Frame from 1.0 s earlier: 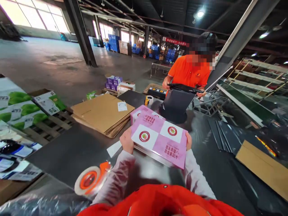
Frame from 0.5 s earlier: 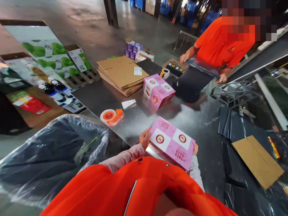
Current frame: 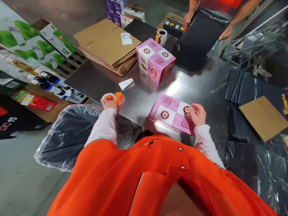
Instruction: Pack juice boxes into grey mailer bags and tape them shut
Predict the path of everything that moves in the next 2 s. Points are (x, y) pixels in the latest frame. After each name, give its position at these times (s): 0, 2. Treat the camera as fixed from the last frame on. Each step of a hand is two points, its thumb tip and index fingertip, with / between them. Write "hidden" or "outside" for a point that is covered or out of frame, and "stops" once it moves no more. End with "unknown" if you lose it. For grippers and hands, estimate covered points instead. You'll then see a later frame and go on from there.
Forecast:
pink and white juice carton: (174, 115) (168, 113)
tape roll in orange dispenser: (112, 100) (222, 132)
left hand: (119, 104)/(113, 102) (213, 127)/(209, 130)
right hand: (190, 107)/(192, 105) (154, 117)/(154, 110)

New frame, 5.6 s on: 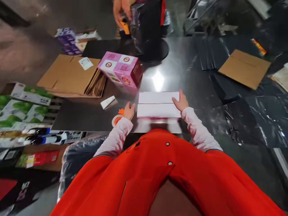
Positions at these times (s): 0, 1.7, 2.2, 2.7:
tape roll in orange dispenser: (118, 119) (118, 111) (160, 116) (206, 122)
right hand: (171, 97)/(178, 90) (144, 119)/(139, 112) (143, 115)/(138, 112) (144, 116)/(139, 113)

